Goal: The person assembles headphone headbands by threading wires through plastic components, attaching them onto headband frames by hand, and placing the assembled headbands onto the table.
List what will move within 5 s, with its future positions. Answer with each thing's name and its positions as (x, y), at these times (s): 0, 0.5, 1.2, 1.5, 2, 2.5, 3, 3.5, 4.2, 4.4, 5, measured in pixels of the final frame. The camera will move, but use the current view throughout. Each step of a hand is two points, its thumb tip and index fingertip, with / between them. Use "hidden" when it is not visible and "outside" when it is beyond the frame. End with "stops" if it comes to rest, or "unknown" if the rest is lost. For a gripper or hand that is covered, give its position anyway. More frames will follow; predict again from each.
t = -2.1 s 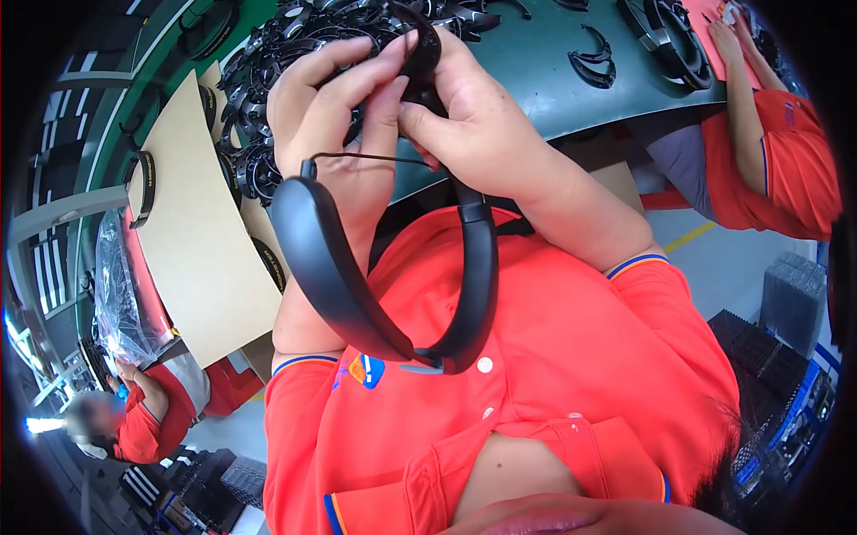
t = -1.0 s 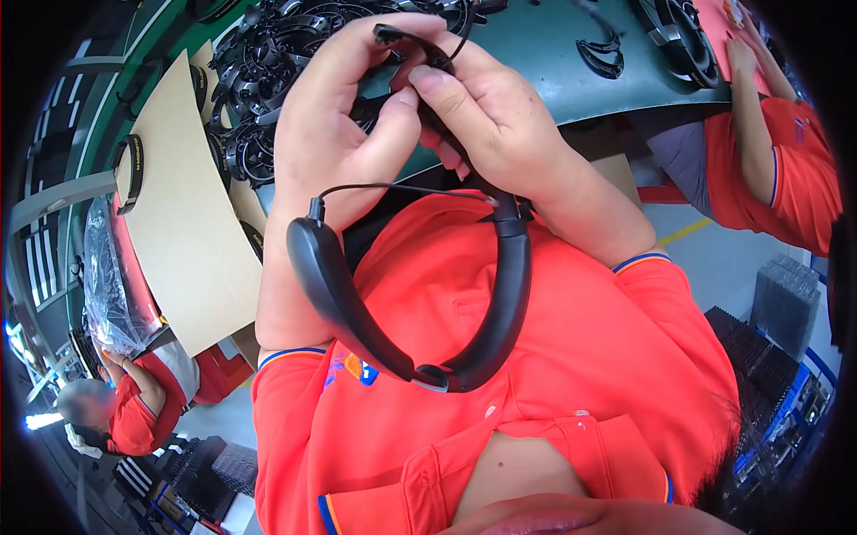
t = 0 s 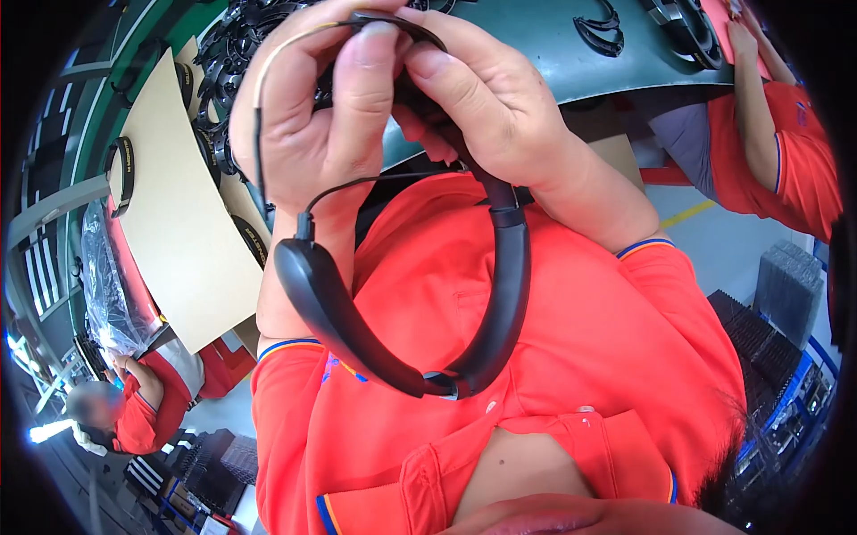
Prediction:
black headphone headband with wires: (466, 380) (468, 375) (467, 371) (474, 371) (504, 348) (570, 302) (628, 216) (625, 240) (618, 271) (622, 275) (562, 336)
curved black plastic cover: (609, 21) (609, 21) (609, 21) (609, 21) (609, 21) (609, 21) (609, 21) outside outside outside (556, 52)
left hand: (356, 30)/outside (339, 38)/(323, 12) (325, 47)/(343, 27) (290, 19)/(309, 2) (437, 5)/outside outside outside outside outside outside (521, 89)/(550, 64)
right hand: (416, 57)/(372, 42) (402, 51)/(385, 81) (411, 32)/(393, 78) (415, 37)/(403, 84) (468, 25)/(434, 55) (535, 37)/(512, 39) (602, 18)/(580, 21) unknown

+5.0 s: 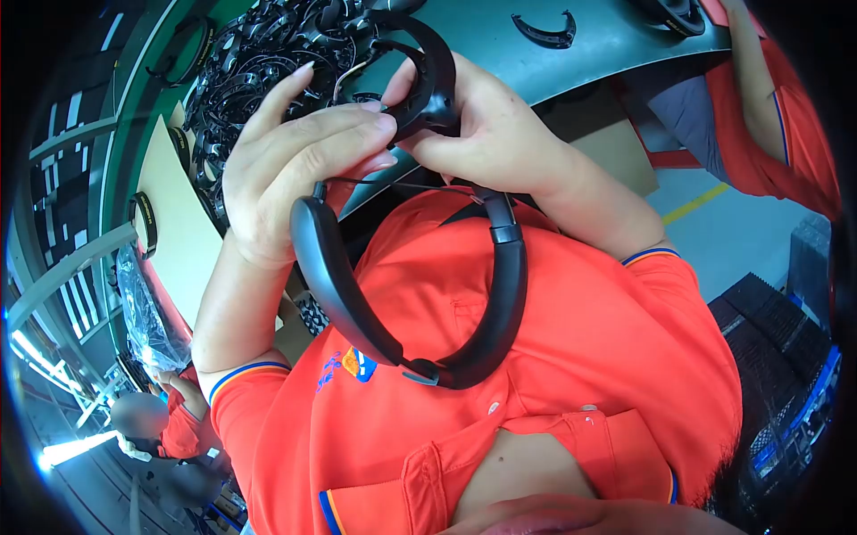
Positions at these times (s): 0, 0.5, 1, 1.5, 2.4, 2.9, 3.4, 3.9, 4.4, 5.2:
black headphone headband with wires: (453, 374) (439, 377) (452, 386) (460, 400) (449, 382) (450, 390) (433, 397) (435, 359) (392, 174) (195, 60)
curved black plastic cover: (437, 83) (410, 111) (407, 111) (422, 117) (366, 96) (363, 111) (350, 118) (347, 104) outside hidden
left hand: (373, 158)/(384, 128) (326, 188)/(345, 157) (333, 171)/(336, 145) (300, 159)/(292, 130) (309, 103)/(311, 63) (294, 129)/(294, 86) (257, 129)/(283, 81) (332, 102)/(318, 84) (252, 147)/(274, 78) (134, 88)/(144, 86)
right hand: (415, 137)/(390, 95) (389, 169)/(377, 121) (370, 161)/(361, 130) (372, 157)/(364, 129) (346, 126)/(323, 88) (337, 142)/(313, 94) (328, 156)/(305, 91) (345, 128)/(321, 93) outside unknown

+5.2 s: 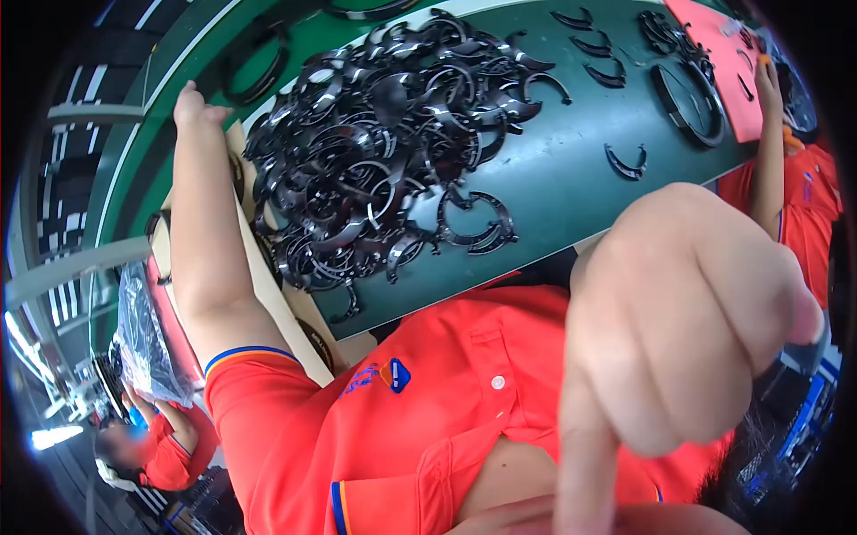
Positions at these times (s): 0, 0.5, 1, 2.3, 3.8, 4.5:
black headphone headband with wires: (155, 246) (172, 237) (126, 291) (676, 389) (624, 426) (624, 437)
black C-shaped plastic yoke: (462, 214) (462, 214) (462, 214) (489, 210) (420, 190) (519, 237)
left hand: (190, 86)/(199, 87) (166, 238)/(161, 238) (161, 289)/(141, 285) (522, 268)/(530, 256) (422, 284)/(415, 265) (489, 326)/(510, 335)
right hand: (826, 320)/(752, 372) outside (581, 484)/(580, 442) (668, 249)/(637, 252) (586, 312)/(564, 310) (556, 311)/(520, 306)

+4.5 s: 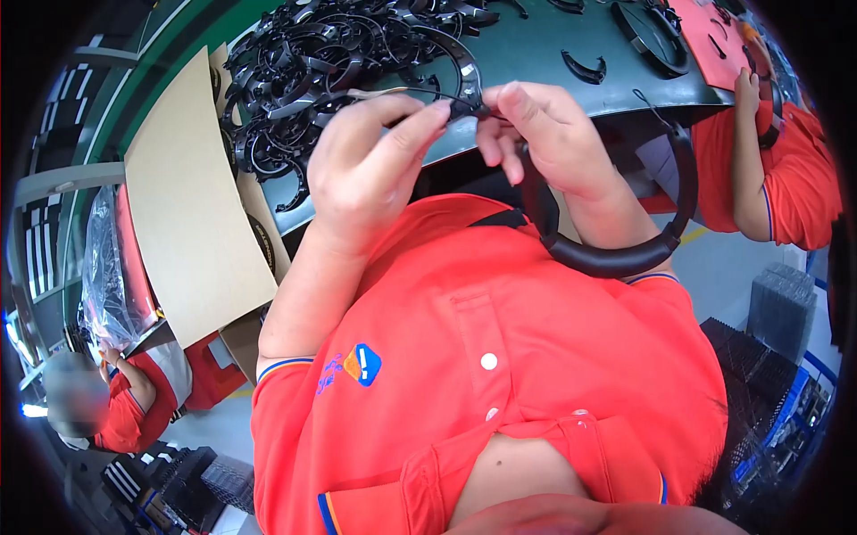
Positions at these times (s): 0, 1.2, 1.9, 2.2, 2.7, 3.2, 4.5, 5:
black headphone headband with wires: (619, 262) (567, 310) (540, 280) (528, 300) (520, 307) (519, 318) (512, 288) (510, 292)
black C-shaped plastic yoke: (466, 96) (515, 33) (472, 51) (477, 67) (470, 79) (469, 90) (477, 85) (472, 80)
left hand: (421, 126)/(439, 107) (496, 120)/(511, 154) (398, 41)/(417, 22) (463, 71)/(466, 37) (445, 78)/(435, 62) (458, 93)/(461, 77) (464, 69)/(457, 29) (483, 69)/(479, 28)
right hand: (492, 92)/(456, 108) (541, 21)/outside (462, 72)/(461, 26) (460, 84)/(453, 42) (456, 103)/(448, 60) (472, 104)/(447, 68) (477, 72)/(461, 73) (476, 76)/(453, 69)

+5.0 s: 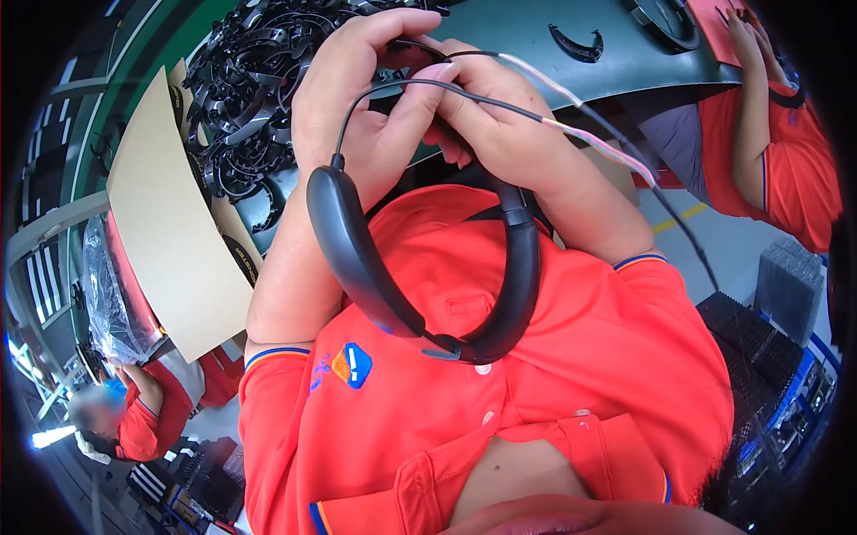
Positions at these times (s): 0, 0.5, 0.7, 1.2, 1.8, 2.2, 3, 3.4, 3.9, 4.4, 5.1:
black headphone headband with wires: (479, 349) (483, 350) (487, 351) (481, 352) (477, 355) (473, 347) (472, 351) (472, 350) (461, 347) (462, 352) (481, 349)
black C-shaped plastic yoke: (435, 80) (446, 86) (450, 92) (429, 98) (425, 101) (411, 91) (414, 98) (415, 99) (417, 100) (416, 107) (434, 100)
left hand: (440, 73)/(427, 21) (437, 71)/(428, 24) (428, 63)/(428, 22) (384, 52)/(402, 19) (410, 86)/(405, 54) (394, 93)/(393, 53) (373, 60)/(367, 15) (371, 43)/(363, 20) (360, 56)/(349, 45) (366, 63)/(361, 51) (389, 51)/(383, 29)
right hand: (433, 83)/(407, 73) (451, 82)/(414, 73) (456, 77)/(415, 72) (430, 69)/(385, 72) (424, 64)/(387, 90) (415, 60)/(379, 82) (416, 55)/(378, 89) (409, 50)/(378, 86) (391, 53)/(387, 94) (392, 54)/(387, 97) (432, 53)/(403, 86)

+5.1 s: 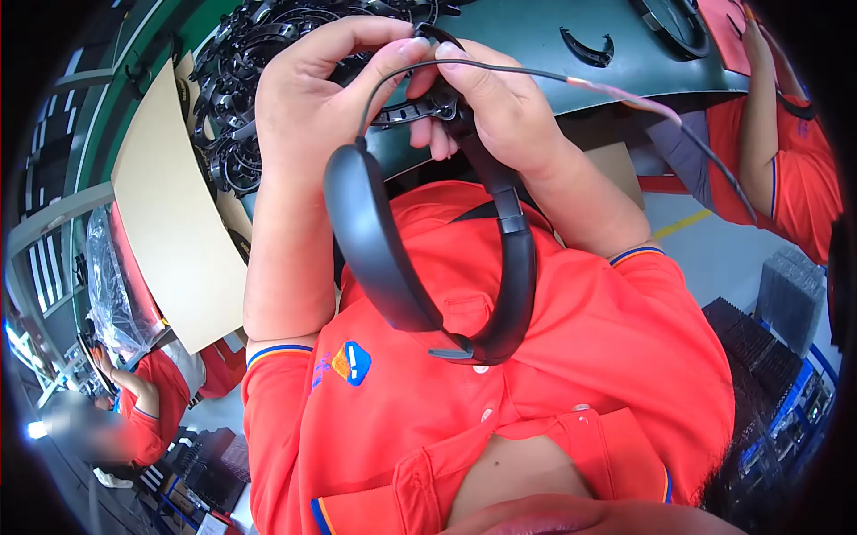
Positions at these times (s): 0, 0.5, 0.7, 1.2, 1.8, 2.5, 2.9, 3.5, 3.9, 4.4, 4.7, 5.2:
black headphone headband with wires: (485, 350) (505, 336) (516, 329) (544, 337) (574, 346) (547, 359) (512, 359) (508, 358) (512, 360) (513, 374) (503, 365) (481, 389)
curved black plastic cover: (588, 53) (588, 53) (588, 53) (588, 53) (602, 28) outside (457, 24) (522, 75) (528, 76) (523, 75) (510, 61) (483, 61)
black C-shaped plastic yoke: (445, 102) (456, 91) (481, 87) (534, 90) (595, 99) (576, 109) (528, 85) (532, 95) (537, 83) (531, 81) (517, 67) (493, 76)
left hand: (400, 51)/(396, 29) (423, 35)/(426, 12) (460, 28)/(463, 12) (603, 29)/(610, 23) (597, 25)/(587, 25) (457, 17)/(450, 12) (409, 116)/(419, 89) (445, 112)/(473, 94) (455, 85)/(441, 52) (466, 94)/(418, 54) (402, 44)/outside (486, 56)/(488, 26)
right hand: (444, 55)/(414, 87) (462, 64)/(426, 74) (484, 65)/(452, 66) unknown

